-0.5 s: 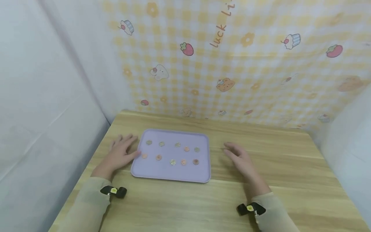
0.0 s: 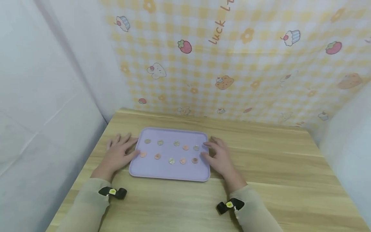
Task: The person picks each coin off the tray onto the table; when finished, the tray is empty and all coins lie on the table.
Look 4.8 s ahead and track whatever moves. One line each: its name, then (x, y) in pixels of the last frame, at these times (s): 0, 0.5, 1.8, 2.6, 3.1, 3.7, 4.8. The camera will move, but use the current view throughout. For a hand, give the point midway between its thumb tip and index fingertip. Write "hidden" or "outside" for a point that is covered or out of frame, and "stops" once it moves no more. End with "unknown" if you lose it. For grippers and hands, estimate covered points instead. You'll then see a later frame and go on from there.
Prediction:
silver coin: (196, 148) (196, 148) (197, 150) (196, 149) (204, 144) (217, 145) (216, 147)
right hand: (201, 150) (195, 149) (195, 153) (193, 150) (200, 143) (213, 146) (213, 147)

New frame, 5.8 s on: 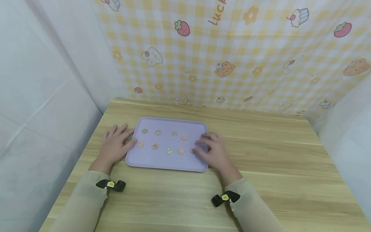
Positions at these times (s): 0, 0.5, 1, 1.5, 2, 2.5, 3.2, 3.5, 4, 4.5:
dark copper coin: (192, 151) (192, 151) (193, 153) (193, 153) (195, 150) (196, 146) (201, 144) (205, 146) (218, 149) (217, 153)
right hand: (194, 147) (190, 152) (191, 154) (189, 155) (190, 153) (192, 147) (196, 145) (201, 146) (213, 150) (213, 155)

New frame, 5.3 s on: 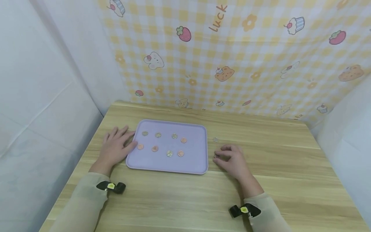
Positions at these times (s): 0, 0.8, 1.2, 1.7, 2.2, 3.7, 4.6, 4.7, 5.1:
right hand: (213, 158) (212, 154) (204, 151) (190, 152) (180, 154) (179, 158) (177, 159) (178, 159) (179, 154)

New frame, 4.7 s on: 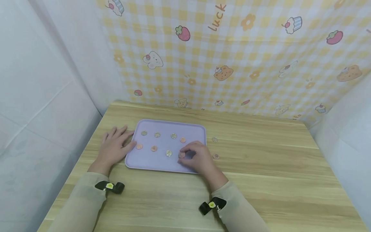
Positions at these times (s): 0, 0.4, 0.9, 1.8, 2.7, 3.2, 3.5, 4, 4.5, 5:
copper coin: (182, 155) (183, 152) (182, 155) (192, 149) (233, 140) (233, 141) (233, 141) (232, 141) hidden hidden
right hand: (178, 158) (178, 154) (177, 157) (188, 152) (229, 140) (231, 142) (231, 142) (231, 142) (231, 141) (226, 136)

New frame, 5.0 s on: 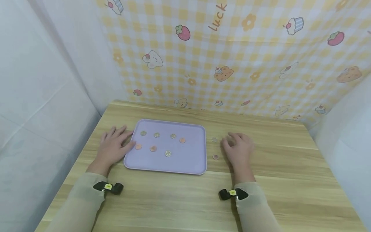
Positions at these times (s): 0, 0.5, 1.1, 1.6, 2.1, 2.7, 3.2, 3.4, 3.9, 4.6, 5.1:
right hand: (225, 137) (207, 136) (192, 135) (179, 139) (178, 141) (180, 143) (179, 144) (179, 143) (175, 144) (178, 139) (178, 139)

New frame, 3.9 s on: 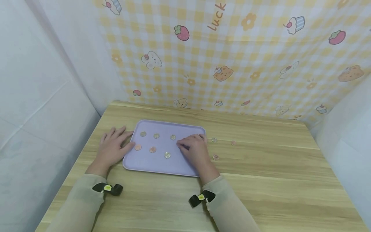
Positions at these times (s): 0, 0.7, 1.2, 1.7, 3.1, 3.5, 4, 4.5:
copper coin: (180, 144) (183, 139) (182, 140) (186, 139) (210, 148) (227, 154) (238, 160) (235, 161)
right hand: (175, 145) (178, 140) (178, 140) (179, 141) (206, 149) (222, 156) (235, 162) (233, 163)

